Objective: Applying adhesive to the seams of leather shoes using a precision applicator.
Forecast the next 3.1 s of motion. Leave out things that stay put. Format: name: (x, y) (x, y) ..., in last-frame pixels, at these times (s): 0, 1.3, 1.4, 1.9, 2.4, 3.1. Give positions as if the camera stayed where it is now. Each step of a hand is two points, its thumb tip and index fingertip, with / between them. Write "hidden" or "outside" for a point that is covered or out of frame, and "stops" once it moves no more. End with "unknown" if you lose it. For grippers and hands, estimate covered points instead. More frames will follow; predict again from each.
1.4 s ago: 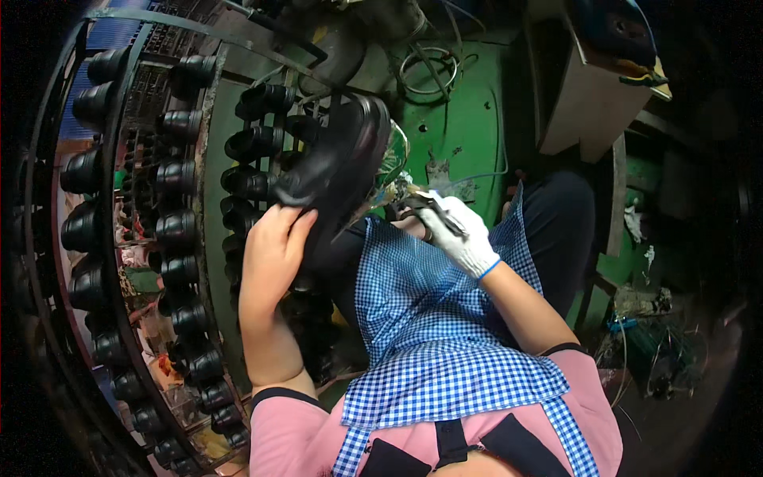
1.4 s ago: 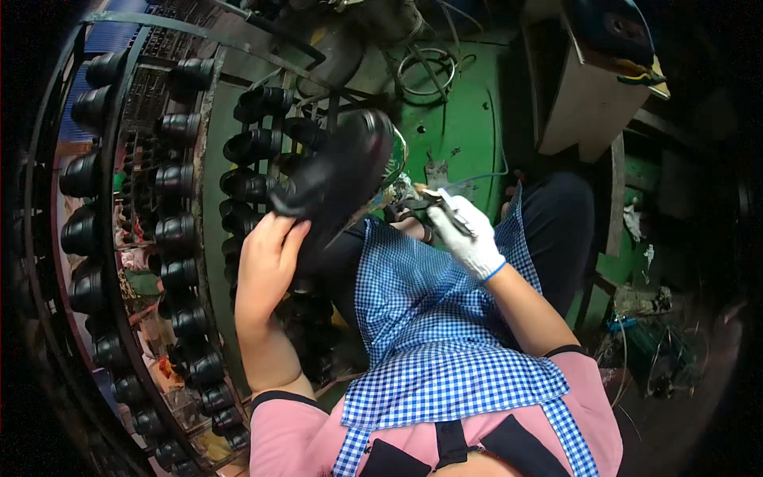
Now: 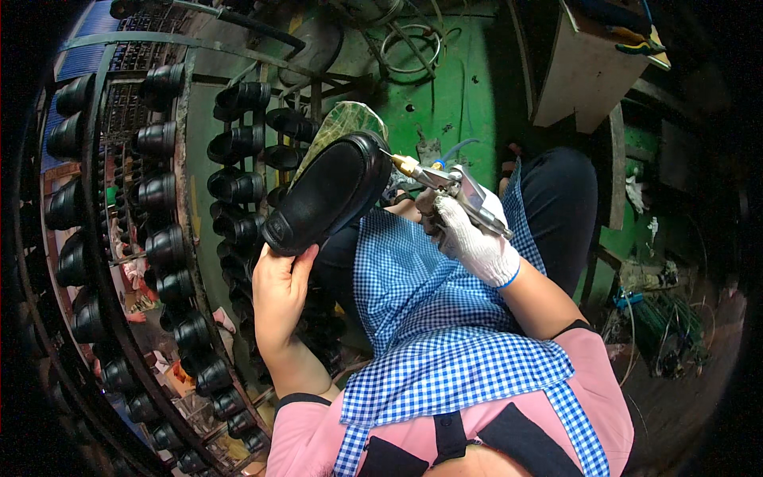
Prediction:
metal adhesive applicator gun with blue hose: (459, 191) (432, 183) (429, 188) (423, 205) (404, 212) (430, 196)
black leather shoe: (328, 193) (330, 255) (333, 261) (340, 272) (341, 279) (345, 287)
left hand: (311, 249)/(307, 229) (315, 315)/(318, 287) (321, 321)/(323, 294) (328, 327)/(328, 298) (332, 332)/(332, 304) (322, 329)/(334, 313)
right hand: (431, 200)/(417, 182) (406, 212)/(399, 181) (401, 213)/(391, 183) (391, 229)/(383, 192) (361, 242)/(371, 173) (413, 211)/(395, 199)

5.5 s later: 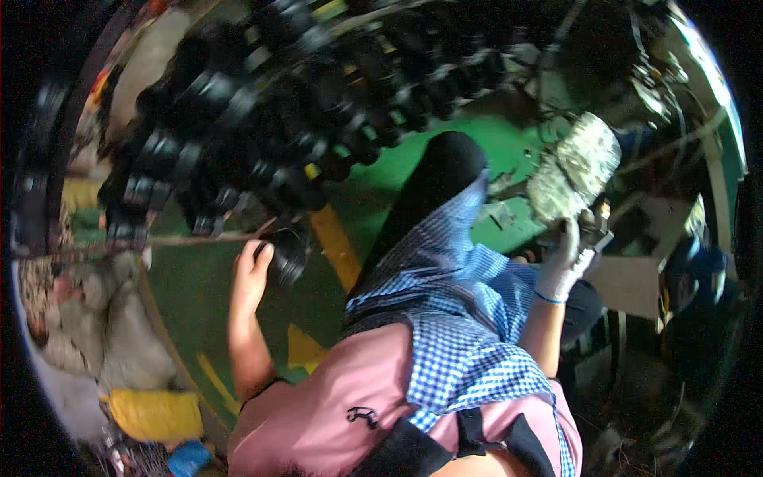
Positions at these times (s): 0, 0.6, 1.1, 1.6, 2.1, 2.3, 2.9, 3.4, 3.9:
metal adhesive applicator gun with blue hose: (593, 238) (559, 243) (547, 235) (568, 267) (570, 267) (571, 275) (589, 276) (607, 236) (591, 228)
black leather shoe: (284, 248) (565, 144) (573, 155) (575, 163) (576, 166) (580, 172) (592, 201) (595, 182) (586, 175)
tape-wrapped swivel work platform: (575, 167) (575, 167) (592, 188) (591, 187) (590, 185) (594, 188) (609, 202) (608, 192) (605, 190)
left hand: (269, 248)/(265, 246) (550, 210)/(557, 194) (528, 206)/(566, 213) (538, 210)/(570, 220) (543, 211)/(571, 219) (552, 214)/(579, 222) (583, 220)/(626, 215) (620, 183)/(636, 149) (603, 155)/(580, 83)
right hand: (569, 225)/(585, 214) (550, 238)/(562, 223) (542, 232)/(541, 223) (561, 268)/(556, 257) (560, 269)/(559, 263) (562, 277)/(562, 272) (581, 272)/(581, 266) (602, 228)/(596, 226) (581, 222)/(589, 216)

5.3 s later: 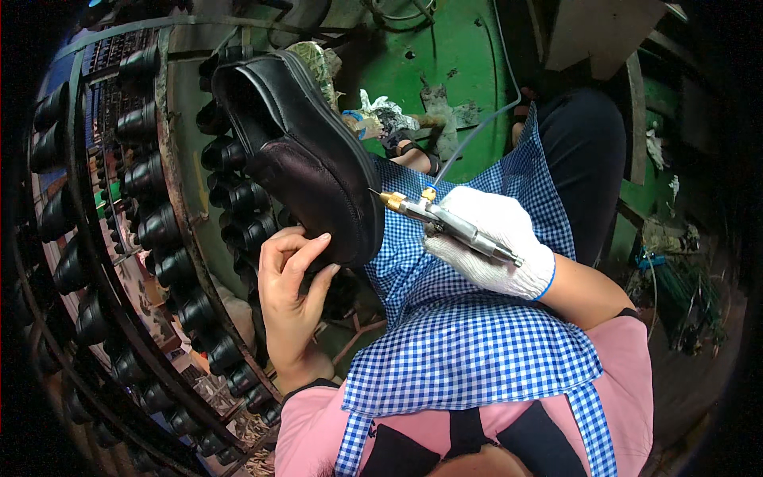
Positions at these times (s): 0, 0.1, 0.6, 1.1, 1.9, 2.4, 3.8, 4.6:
metal adhesive applicator gun with blue hose: (444, 221) (450, 221) (492, 212) (491, 133) (366, 79) (349, 140) (447, 132) (445, 71)
black leather shoe: (305, 157) (306, 157) (316, 139) (349, 109) (279, 125) (275, 137) (270, 148) (377, 348)
tape-wrapped swivel work platform: (315, 74) (312, 73) (294, 78) (309, 108) (329, 146) (332, 132) (318, 133) (318, 133)
left hand: (333, 270)/(326, 236) (338, 267)/(333, 231) (376, 226)/(395, 161) (383, 105)/(372, 43) (300, 21)/(261, 39) (276, 34)/(242, 57) (216, 111)/(200, 109) (368, 359)/(368, 357)
right hand: (422, 245)/(431, 225) (431, 247)/(440, 228) (466, 239)/(478, 221) (456, 152)/(461, 138) (343, 97)/(350, 80) (328, 153)/(353, 148) (416, 159)/(416, 129) (436, 84)/(405, 66)

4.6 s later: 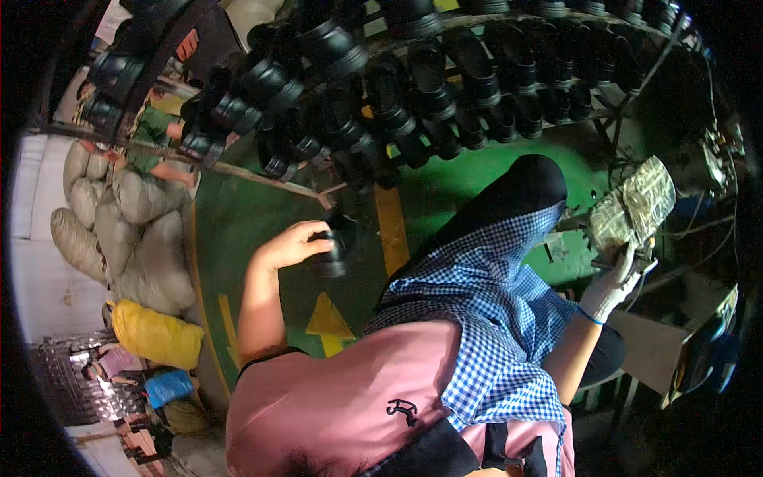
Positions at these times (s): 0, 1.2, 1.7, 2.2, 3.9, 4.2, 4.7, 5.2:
metal adhesive applicator gun with blue hose: (632, 267) (642, 275) (640, 277) (633, 275) (587, 284) (613, 292) (604, 309) (604, 303)
black leather shoe: (336, 243) (359, 177) hidden hidden hidden hidden hidden hidden
black leather shoe: hidden hidden (357, 173) (362, 189) (648, 198) (648, 204) (652, 212) (650, 217)
tape-wrapped swivel work platform: (632, 206) (632, 206) (632, 206) (632, 206) hidden hidden (648, 231) (646, 230)
left hand: (331, 246)/(328, 241) (368, 187)/(364, 175) (364, 177)/(356, 169) (360, 204)/(352, 190) (601, 267)/(625, 267) (595, 268)/(622, 271) (597, 244)/(613, 261) (602, 234)/(623, 253)
right hand: (620, 257)/(636, 240) (625, 266)/(644, 248) (621, 272)/(638, 249) (615, 271)/(629, 242) (590, 269)/(592, 256) (611, 286)/(621, 269) (603, 304)/(603, 282) (596, 298)/(601, 285)

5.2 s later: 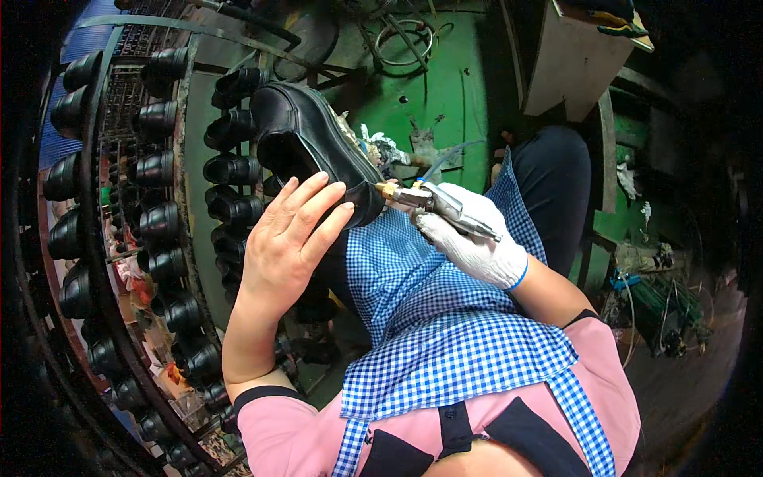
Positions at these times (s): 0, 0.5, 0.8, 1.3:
metal adhesive applicator gun with blue hose: (436, 203) (441, 205) (455, 191) (438, 128)
black leather shoe: (315, 149) (318, 149) (324, 149) (342, 112)
tape-wrapped swivel work platform: (349, 134) (348, 129) (348, 121) (350, 162)
left hand: (325, 232)/(348, 202) (329, 214)/(357, 183) (338, 198)/(366, 148) (352, 120)/(335, 63)
right hand: (416, 225)/(413, 204) (422, 229)/(427, 209) (429, 213)/(433, 194) (412, 146)/(416, 134)

